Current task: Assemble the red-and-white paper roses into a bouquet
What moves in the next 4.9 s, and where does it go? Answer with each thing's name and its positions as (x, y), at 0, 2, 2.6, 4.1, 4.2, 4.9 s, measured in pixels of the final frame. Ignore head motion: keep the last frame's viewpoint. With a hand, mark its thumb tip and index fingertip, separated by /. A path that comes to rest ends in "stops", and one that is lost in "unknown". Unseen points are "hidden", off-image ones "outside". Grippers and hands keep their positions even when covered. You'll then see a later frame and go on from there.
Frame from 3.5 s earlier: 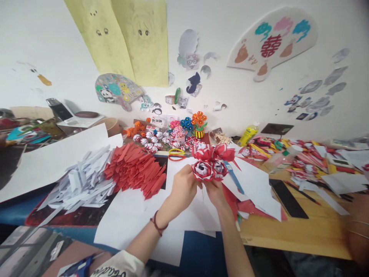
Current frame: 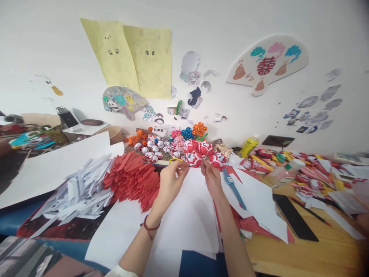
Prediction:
bunch of red-and-white paper roses: (201, 156) (194, 153) (189, 150) (176, 138) (188, 146) (195, 155)
red-and-white paper rose on wire stem: hidden hidden (218, 155) (275, 154) (251, 149) (223, 157)
left hand: (187, 166)/(187, 166) (198, 166)/(198, 169) (196, 167)/(195, 170) (184, 157)/(184, 160) (194, 164)/(192, 167) (201, 174)/(203, 178)

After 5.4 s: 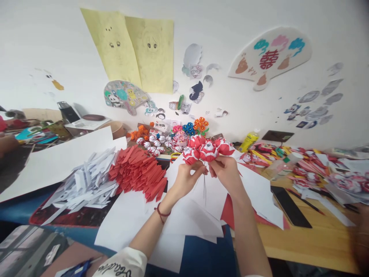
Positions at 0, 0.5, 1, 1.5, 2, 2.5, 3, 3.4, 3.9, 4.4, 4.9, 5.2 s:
red-and-white paper rose on wire stem: (224, 148) (226, 154) (224, 159) (225, 159) (224, 156) (221, 155) (229, 151) (228, 149) (228, 150) (235, 160) (238, 168) (237, 161)
right hand: (209, 159)/(213, 172) (209, 164)/(212, 177) (206, 169)/(202, 172) (208, 168)/(208, 179) (207, 167)/(201, 165) (207, 164)/(207, 171) (213, 161)/(211, 166) (211, 163)/(211, 165) (207, 171)/(208, 169) (208, 170)/(210, 170) (210, 169)/(209, 169) (213, 167)/(213, 168)

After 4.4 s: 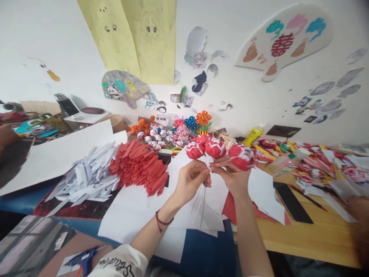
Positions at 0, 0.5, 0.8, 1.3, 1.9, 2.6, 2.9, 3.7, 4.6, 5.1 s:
red-and-white paper rose on wire stem: (241, 157) (243, 165) (243, 158) (241, 153) (245, 156) (241, 154) stops

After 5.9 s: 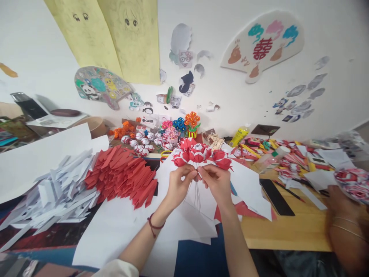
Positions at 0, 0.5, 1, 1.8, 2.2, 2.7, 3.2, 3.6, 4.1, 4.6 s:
bunch of red-and-white paper roses: (191, 153) (191, 155) (190, 157) (190, 140) (190, 145) (192, 150) (193, 150) (193, 154) (193, 156) (194, 160)
red-and-white paper rose on wire stem: (221, 159) (219, 163) (219, 165) (210, 146) (206, 149) (208, 157) (209, 156) (210, 163) (212, 166) (210, 174)
left hand: (198, 170)/(197, 175) (195, 173)/(195, 176) (195, 176)/(194, 180) (194, 156)/(193, 159) (193, 157)/(193, 161) (194, 161)/(194, 166) (195, 164)/(194, 168) (193, 167)/(193, 174) (192, 168)/(194, 173) (191, 170)/(193, 174)
right hand: (199, 168)/(199, 175) (196, 170)/(195, 176) (202, 171)/(201, 176) (198, 152)/(198, 155) (195, 155)/(195, 160) (196, 160)/(196, 167) (198, 162)/(199, 168) (197, 166)/(199, 169) (197, 167)/(200, 171) (197, 170)/(199, 173)

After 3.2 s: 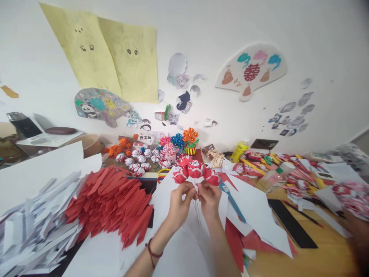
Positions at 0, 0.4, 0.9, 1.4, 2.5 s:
bunch of red-and-white paper roses: (193, 171) (193, 175) (194, 178) (195, 182) (197, 178)
red-and-white paper rose on wire stem: (212, 177) (213, 187) (215, 190) (214, 200) (216, 186)
left hand: (196, 188)/(195, 192) (194, 191)/(195, 200) (193, 193)/(196, 199) (192, 195)/(194, 200) (198, 198)/(195, 199)
right hand: (199, 184)/(201, 191) (199, 190)/(201, 194) (199, 192)/(202, 195) (199, 196)/(201, 199) (200, 194)/(201, 199)

